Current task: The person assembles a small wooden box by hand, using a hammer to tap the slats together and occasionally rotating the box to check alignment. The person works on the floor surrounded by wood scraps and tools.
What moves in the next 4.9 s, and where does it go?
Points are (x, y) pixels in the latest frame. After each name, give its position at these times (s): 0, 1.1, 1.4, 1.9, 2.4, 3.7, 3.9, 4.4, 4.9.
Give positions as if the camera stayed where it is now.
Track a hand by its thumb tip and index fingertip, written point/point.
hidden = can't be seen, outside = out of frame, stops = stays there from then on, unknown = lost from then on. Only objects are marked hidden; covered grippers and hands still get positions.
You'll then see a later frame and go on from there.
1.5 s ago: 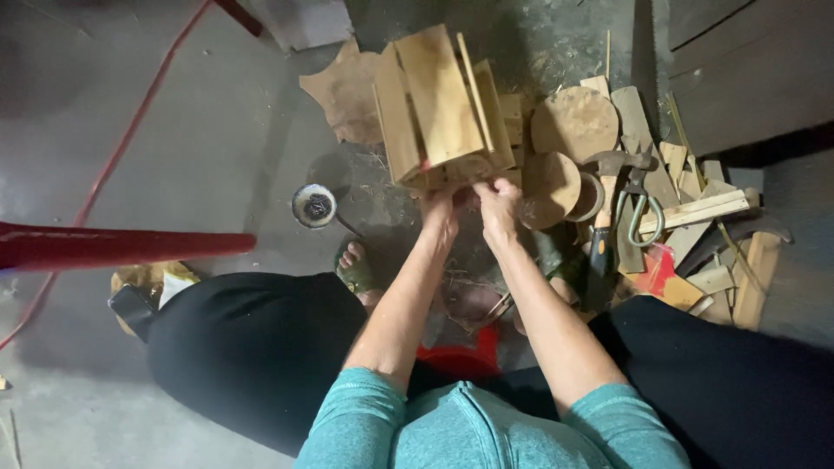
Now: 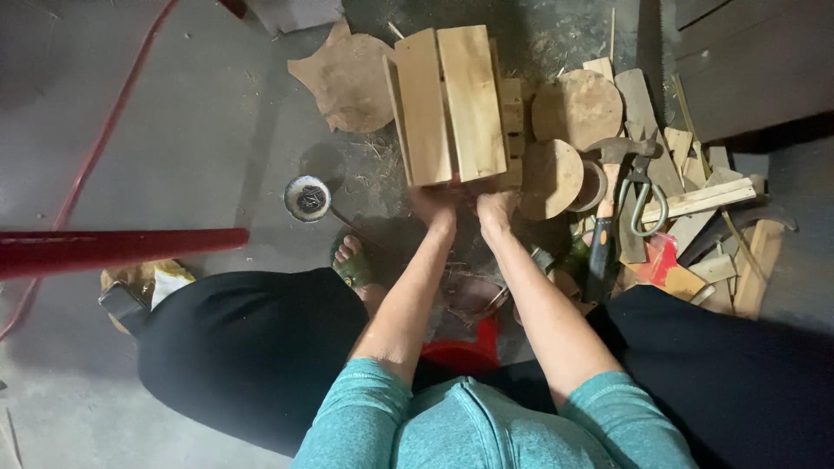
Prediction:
claw hammer: (606, 202) (606, 202) (606, 202) (612, 196) (635, 188) (488, 232) stops
left hand: (447, 170)/(427, 171) (451, 180)/(450, 191) (452, 182)/(455, 187) (456, 185)/(456, 185) (456, 182)/(459, 186) (455, 177)/(456, 185) stops
right hand: (485, 199)/(495, 199) (482, 197)/(488, 199) (557, 186)/(552, 190) (594, 207)/(618, 207) (619, 203)/(635, 199) (482, 241)/(494, 245) stops

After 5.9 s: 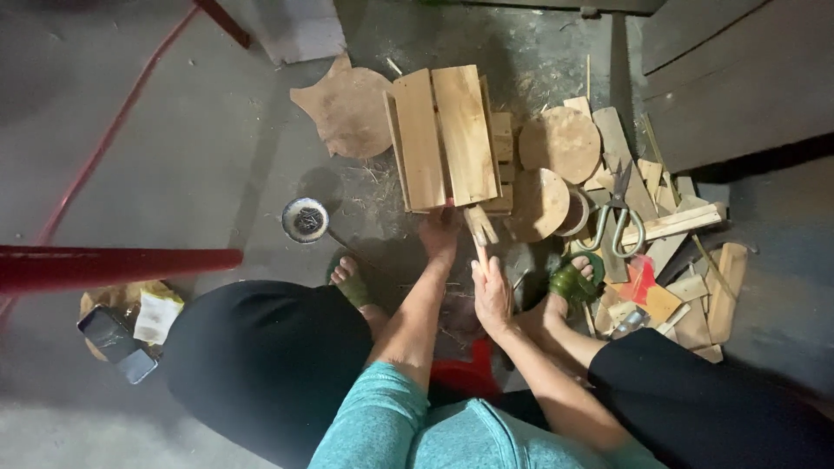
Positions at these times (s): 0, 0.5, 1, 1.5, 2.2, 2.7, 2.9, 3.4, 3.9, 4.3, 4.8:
slatted wooden box: (442, 141) (441, 144) (441, 139) (438, 137) (444, 141) (437, 139) (436, 130) (426, 115) (433, 88) (469, 60) (495, 60)
claw hammer: (483, 254) (478, 254) (481, 252) (510, 262) (596, 224) stops
left hand: (450, 205)/(449, 208) (450, 208)/(448, 208) (453, 205)/(451, 209) (448, 202)/(448, 209) (450, 194)/(406, 183) (431, 198)/(421, 189) (436, 194)/(417, 185) (421, 180)/(404, 166) (446, 167)/(445, 161) (476, 163)/(485, 151) (522, 203)/(503, 177)
right hand: (475, 264)/(483, 272) (471, 266)/(479, 267) (473, 263)/(486, 258) (500, 273)/(505, 284) (587, 224)/(612, 219) (497, 164)/(499, 176) (499, 152)/(497, 159) (495, 125)/(494, 129) (500, 109)/(489, 94) (575, 139)/(552, 114) (664, 226)/(708, 141)

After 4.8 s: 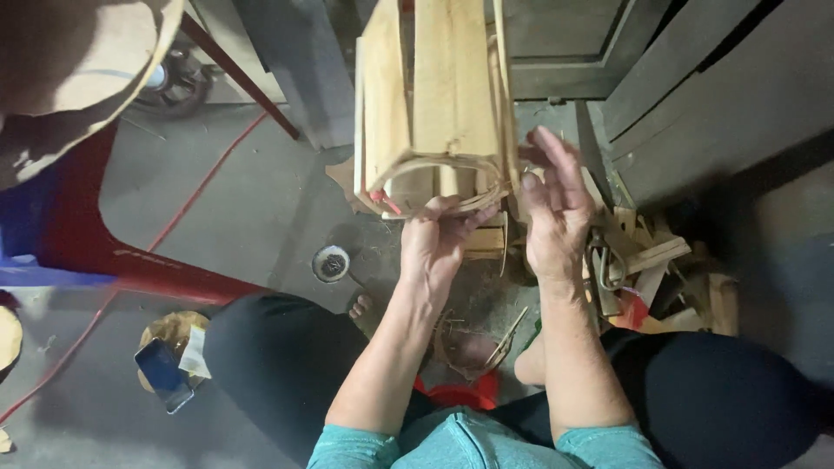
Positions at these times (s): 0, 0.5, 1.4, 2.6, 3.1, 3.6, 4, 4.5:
slatted wooden box: (433, 104) (417, 104) (431, 100) (435, 185) (434, 186) (433, 186) (433, 186) (433, 194)
left hand: (459, 185)/(451, 175) (440, 213)/(428, 187) (433, 213)/(414, 191) (425, 223)/(413, 213) (423, 232)/(416, 221) (423, 247)/(411, 249) (444, 245)/(439, 236) (448, 248)/(443, 253)
right hand: (524, 175)/(542, 130) (494, 216)/(515, 170) (487, 191)/(502, 172) (472, 250)/(474, 245) (481, 230)/(490, 226) (470, 236)/(479, 232) (473, 234)/(480, 234) (532, 226)/(529, 215)

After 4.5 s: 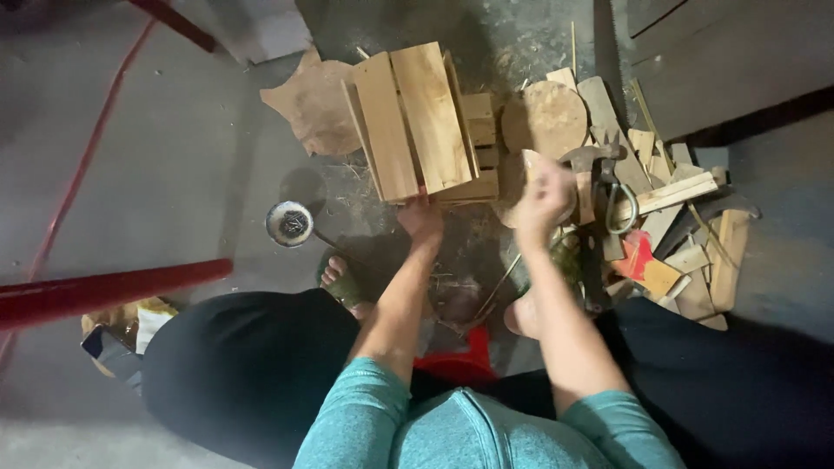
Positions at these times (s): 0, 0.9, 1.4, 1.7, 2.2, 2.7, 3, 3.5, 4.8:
claw hammer: (585, 203) (587, 198) (626, 153) (512, 244) (471, 233) (464, 228) (466, 229) (475, 227) (504, 218)
left hand: (430, 193)/(426, 197) (423, 189)/(426, 194) (424, 187)/(425, 188) (425, 182)/(421, 184) (425, 189)/(424, 189) (422, 187)/(420, 187) (425, 188)/(422, 188) (423, 192)/(423, 191) (399, 186)/(419, 191)
right hand: (538, 176)/(535, 162) (592, 193)/(592, 201) (616, 141)/(606, 153) (507, 248)/(494, 254) (460, 233)/(468, 235) (458, 231)/(463, 223) (458, 230)/(463, 225) (465, 230)/(461, 228) (469, 215)/(473, 207)

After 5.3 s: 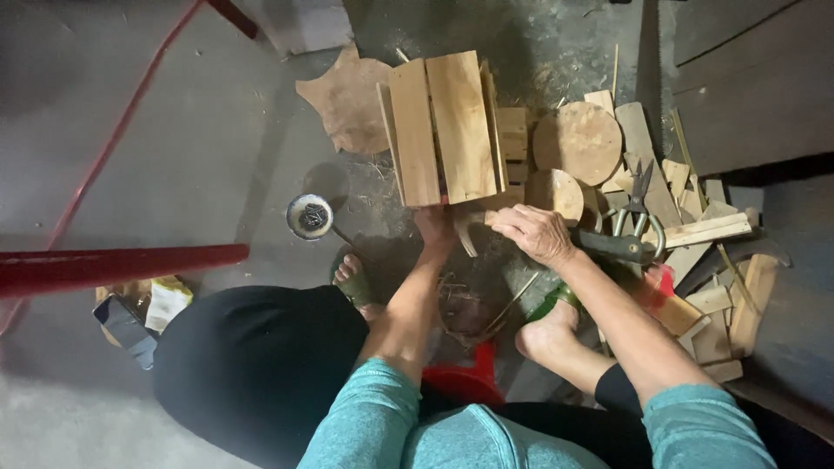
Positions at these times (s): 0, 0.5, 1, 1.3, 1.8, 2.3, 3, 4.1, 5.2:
claw hammer: (528, 229) (526, 228) (524, 254) (533, 254) (503, 257) (494, 238) (491, 236) (492, 228) (494, 236)
right hand: (495, 225)/(496, 218) (493, 225)/(495, 219) (513, 259)/(509, 239) (513, 266)/(514, 266) (494, 261)/(494, 249) (489, 248)/(490, 232) (484, 243)/(481, 238) (489, 240)/(483, 235) (488, 247)/(482, 235)

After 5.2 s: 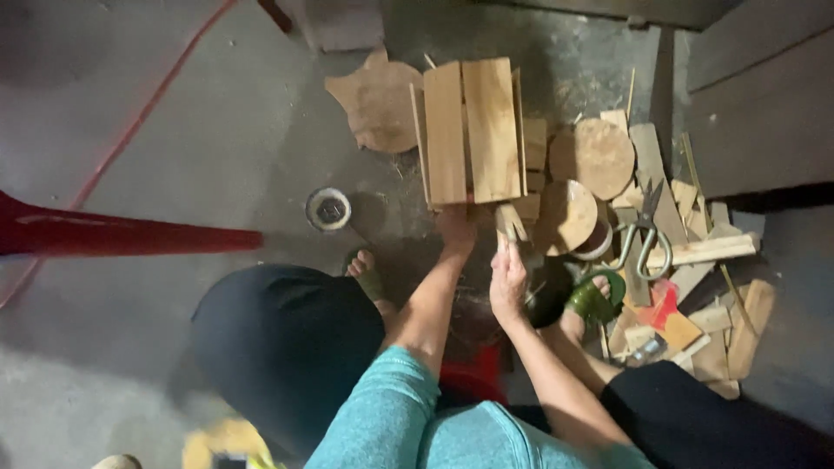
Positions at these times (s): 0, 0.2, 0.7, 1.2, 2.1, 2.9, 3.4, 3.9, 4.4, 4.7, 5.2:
claw hammer: (511, 240) (511, 239) (508, 238) (506, 238) (507, 232) (517, 237) (509, 233) (503, 239) (507, 238) (510, 241) (578, 237)
right hand: (505, 250)/(499, 238) (506, 247)/(499, 239) (503, 247)/(499, 233) (502, 247)/(500, 236) (502, 245)/(500, 236) (511, 247)/(508, 233) (505, 241)/(500, 229) (499, 245)/(500, 236) (505, 244)/(503, 233) (506, 249)/(505, 236) (574, 242)/(560, 237)

